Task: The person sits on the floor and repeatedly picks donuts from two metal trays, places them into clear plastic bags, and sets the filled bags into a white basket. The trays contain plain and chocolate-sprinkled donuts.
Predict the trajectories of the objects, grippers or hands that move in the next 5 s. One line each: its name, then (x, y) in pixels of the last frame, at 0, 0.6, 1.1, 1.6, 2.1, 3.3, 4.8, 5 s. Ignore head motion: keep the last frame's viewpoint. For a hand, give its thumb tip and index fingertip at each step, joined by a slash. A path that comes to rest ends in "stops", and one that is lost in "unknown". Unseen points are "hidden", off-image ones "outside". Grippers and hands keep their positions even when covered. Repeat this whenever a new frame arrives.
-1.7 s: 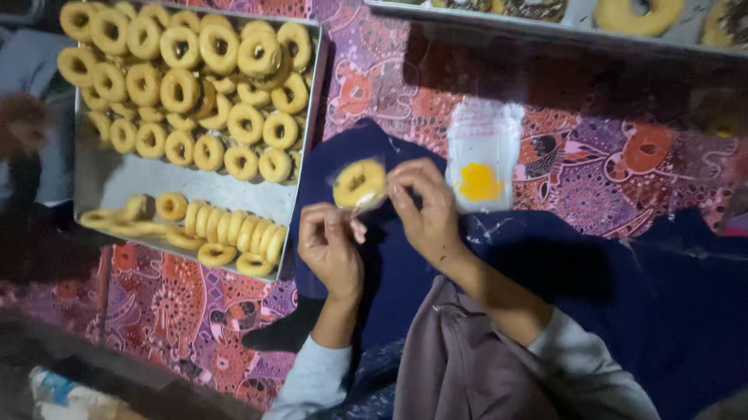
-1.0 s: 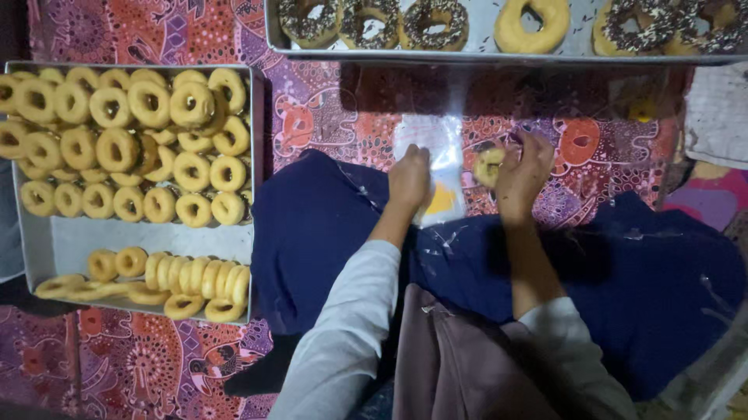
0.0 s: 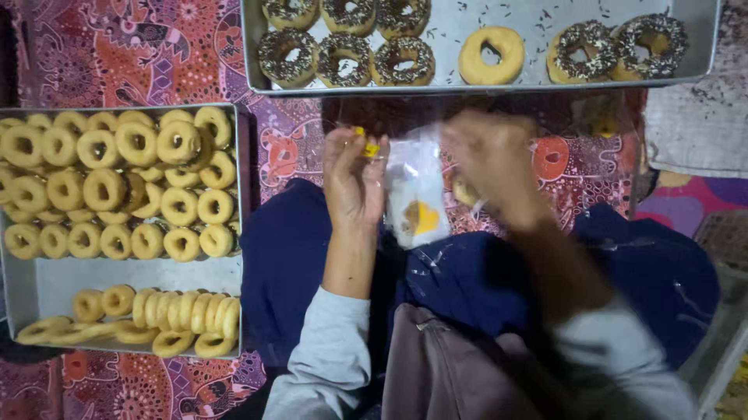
chocolate-sprinkled donut: (491, 56) (467, 156) (369, 168) (314, 298) (308, 287) (458, 196) hidden hidden
clear bag with yellow logo: (380, 149) (348, 141) (367, 163) (315, 287) (307, 283) (457, 199) hidden hidden
left hand: (357, 135)/(348, 128) (311, 145)/(336, 130) (384, 227)/(375, 172) (286, 280)/(292, 271) (279, 285)/(284, 272) (427, 209)/(417, 209) (423, 185)/(417, 180) (440, 203)/(436, 182)
right hand: (446, 139)/(448, 133) (447, 173)/(473, 99) (385, 200)/(402, 152) (322, 284)/(317, 275) (312, 231)/(305, 214) (462, 193)/(462, 185) outside (567, 238)/(593, 202)

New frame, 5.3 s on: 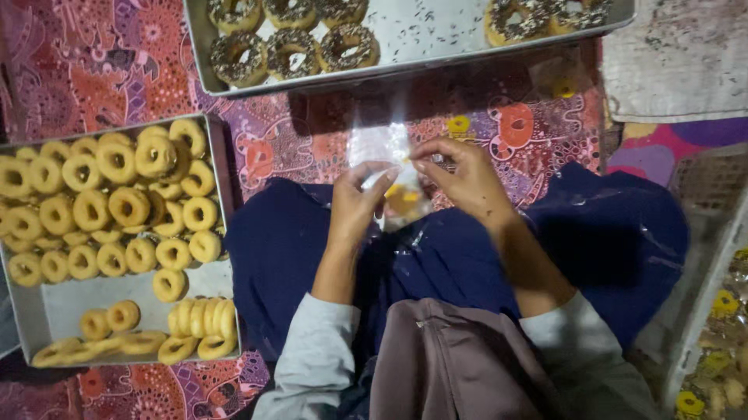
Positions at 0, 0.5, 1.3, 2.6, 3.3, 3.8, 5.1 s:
chocolate-sprinkled donut: (347, 50) (347, 50) (347, 50) (282, 230) (289, 274) (313, 267) (461, 200)
clear bag with yellow logo: (400, 184) (400, 197) (302, 154) (280, 223) (295, 267) (317, 264) (461, 200)
left hand: (394, 174)/(378, 158) (393, 188)/(386, 160) (266, 133)/(260, 127) (289, 241)/(285, 226) (258, 264)/(261, 253) (244, 257)/(256, 237) (445, 114)/(439, 119)
right hand: (419, 168)/(417, 154) (410, 177)/(406, 170) (357, 119)/(347, 106) (316, 229)/(302, 207) (252, 240)/(237, 227) (311, 236)/(294, 229) (481, 104)/(487, 87)

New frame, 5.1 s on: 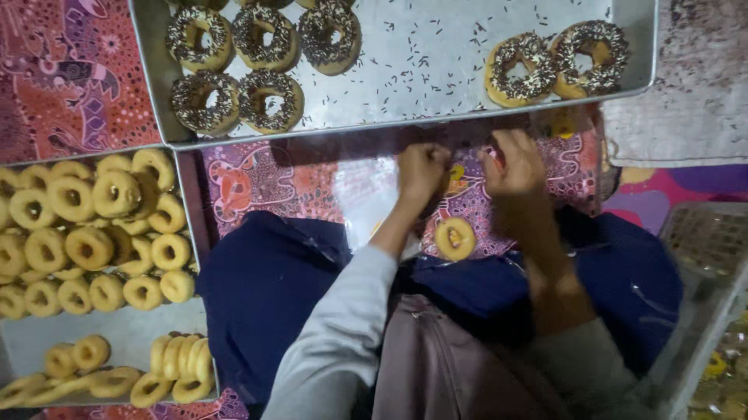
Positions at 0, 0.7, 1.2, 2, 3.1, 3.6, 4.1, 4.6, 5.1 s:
chocolate-sprinkled donut: (330, 37) (330, 37) (330, 37) (298, 216) (273, 355) (295, 307) (208, 300) (267, 308) (254, 329)
clear bag with yellow logo: (457, 175) (341, 208) (244, 253) (199, 267) outside (235, 365) (136, 402) (216, 375) (191, 415)
left hand: (442, 150)/(436, 154) (353, 190)/(353, 186) (270, 203)/(254, 180) (193, 215)/(221, 183) (241, 350)/(244, 335) (230, 369)/(209, 356) (190, 360)/(202, 360) (230, 338)/(242, 338) (240, 366)/(243, 367)
right hand: (485, 155)/(493, 135) (396, 202)/(387, 183) (315, 248)/(291, 233) (307, 259)/(286, 213) (229, 395)/(203, 388) (291, 331)/(282, 299) (264, 305)/(263, 305) (287, 327)/(274, 311) (281, 356)/(268, 328)

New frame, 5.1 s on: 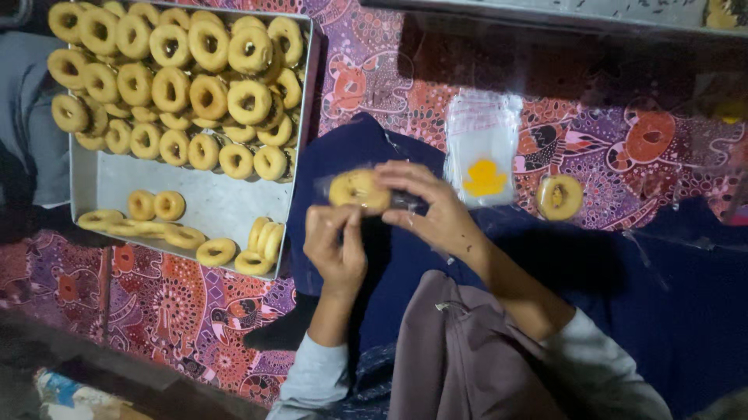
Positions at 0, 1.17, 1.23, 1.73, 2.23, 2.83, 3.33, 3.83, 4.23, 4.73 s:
chocolate-sprinkled donut: (560, 197) (560, 197) (560, 197) (563, 205) (713, 230) hidden hidden hidden hidden hidden
clear bag with yellow logo: (560, 197) (560, 197) (560, 197) (563, 205) (713, 230) hidden hidden hidden hidden hidden
chocolate-sprinkled donut: (359, 192) (384, 206) (384, 188) (560, 192) (675, 208) outside hidden hidden hidden hidden
clear bag with yellow logo: (359, 192) (384, 206) (384, 188) (558, 192) (659, 204) outside hidden hidden hidden hidden
clear bag with yellow logo: hidden hidden hidden hidden hidden (534, 135) (632, 212) (530, 127) (403, 97) (374, 77)
left hand: (354, 209)/(357, 212) (367, 214)/(360, 231) (375, 211)/(369, 227) (556, 197)/(549, 197) (668, 245)/(708, 210) (531, 132)/(521, 129) (618, 215)/(650, 193) (529, 151)/(533, 125) (390, 68)/(384, 63) (333, 73)/(359, 59)
right hand: (388, 219)/(385, 186) (411, 210)/(408, 207) (417, 206)/(418, 195) (571, 192)/(575, 190) (700, 206)/(670, 191) outside (676, 224)/(699, 195) (548, 164)/(552, 123) (462, 99)/(457, 74) (491, 37)/outside

